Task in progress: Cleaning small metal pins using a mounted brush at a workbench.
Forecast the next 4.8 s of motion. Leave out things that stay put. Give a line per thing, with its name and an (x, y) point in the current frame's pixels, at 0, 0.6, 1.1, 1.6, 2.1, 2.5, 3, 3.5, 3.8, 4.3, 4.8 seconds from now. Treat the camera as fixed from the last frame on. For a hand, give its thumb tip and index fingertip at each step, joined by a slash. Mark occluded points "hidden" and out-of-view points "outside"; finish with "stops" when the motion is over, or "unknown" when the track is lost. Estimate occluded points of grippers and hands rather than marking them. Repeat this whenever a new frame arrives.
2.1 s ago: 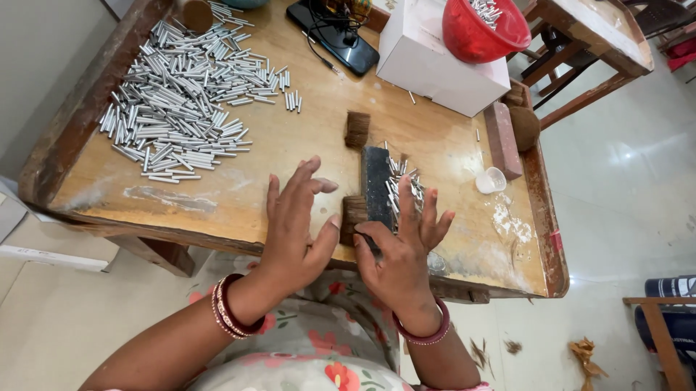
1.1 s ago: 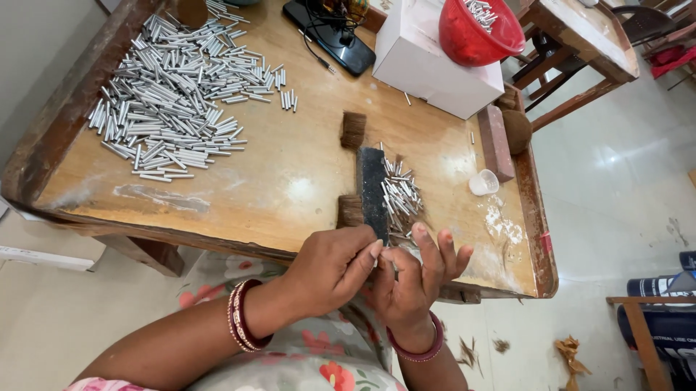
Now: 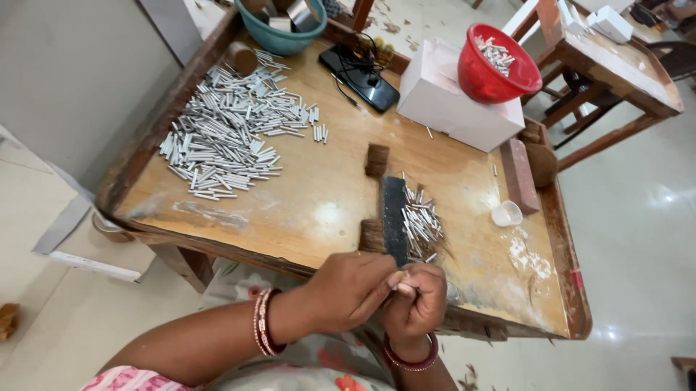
small silver metal tube: hidden hidden (410, 268) (413, 275) (417, 285) (417, 290) (407, 278) hidden hidden hidden hidden
tuft of brown bristles: (407, 275) (430, 291) (417, 279) (420, 282) (426, 292) hidden hidden hidden hidden hidden hidden
left hand: (382, 258)/(376, 262) (273, 132)/(274, 130) (401, 257)/(403, 260) (400, 262)/(403, 265) (405, 277)/(408, 278) (404, 282)/(405, 284) (405, 281)/(409, 285) (396, 266)/(379, 209) (347, 232)/(335, 196) (363, 272)/(361, 258) (389, 277)/(380, 281)
right hand: (404, 280)/(406, 281) (419, 284)/(422, 281) (431, 283)/(425, 279) (423, 285)/(428, 282) (421, 294)/(441, 291) (418, 291)/(428, 289) (414, 282)/(420, 279) (399, 273)/(402, 265) (381, 272)/(385, 265) (374, 265)/(377, 261) (400, 283)/(405, 279)

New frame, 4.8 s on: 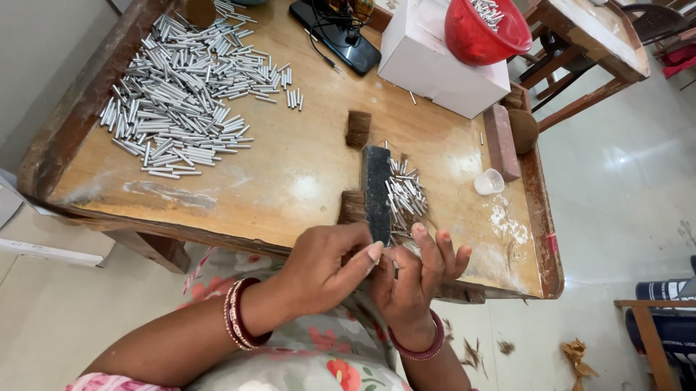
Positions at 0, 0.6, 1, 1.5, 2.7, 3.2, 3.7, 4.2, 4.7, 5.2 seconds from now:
small silver metal tube: hidden hidden hidden hidden (406, 244) (406, 249) (406, 256) (408, 265) (417, 225) hidden
tuft of brown bristles: (393, 267) (373, 240) (390, 252) (408, 267) (411, 259) (414, 257) (418, 266) hidden hidden hidden
left hand: (375, 252)/(365, 256) (362, 234)/(359, 243) (382, 260)/(368, 269) (237, 92)/(240, 88) (397, 229)/(396, 229) (392, 237)/(394, 241) (393, 251)/(397, 248) (398, 257)/(394, 262) (371, 228)/(365, 198) (325, 209)/(307, 162)
right hand: (387, 257)/(391, 252) (394, 269)/(395, 259) (383, 265)/(390, 258) (421, 264)/(419, 256) (428, 264)/(421, 258) (422, 263)/(421, 255) (401, 274)/(432, 257) (407, 264)/(417, 263) (423, 227)/(424, 223) (363, 251)/(368, 242)

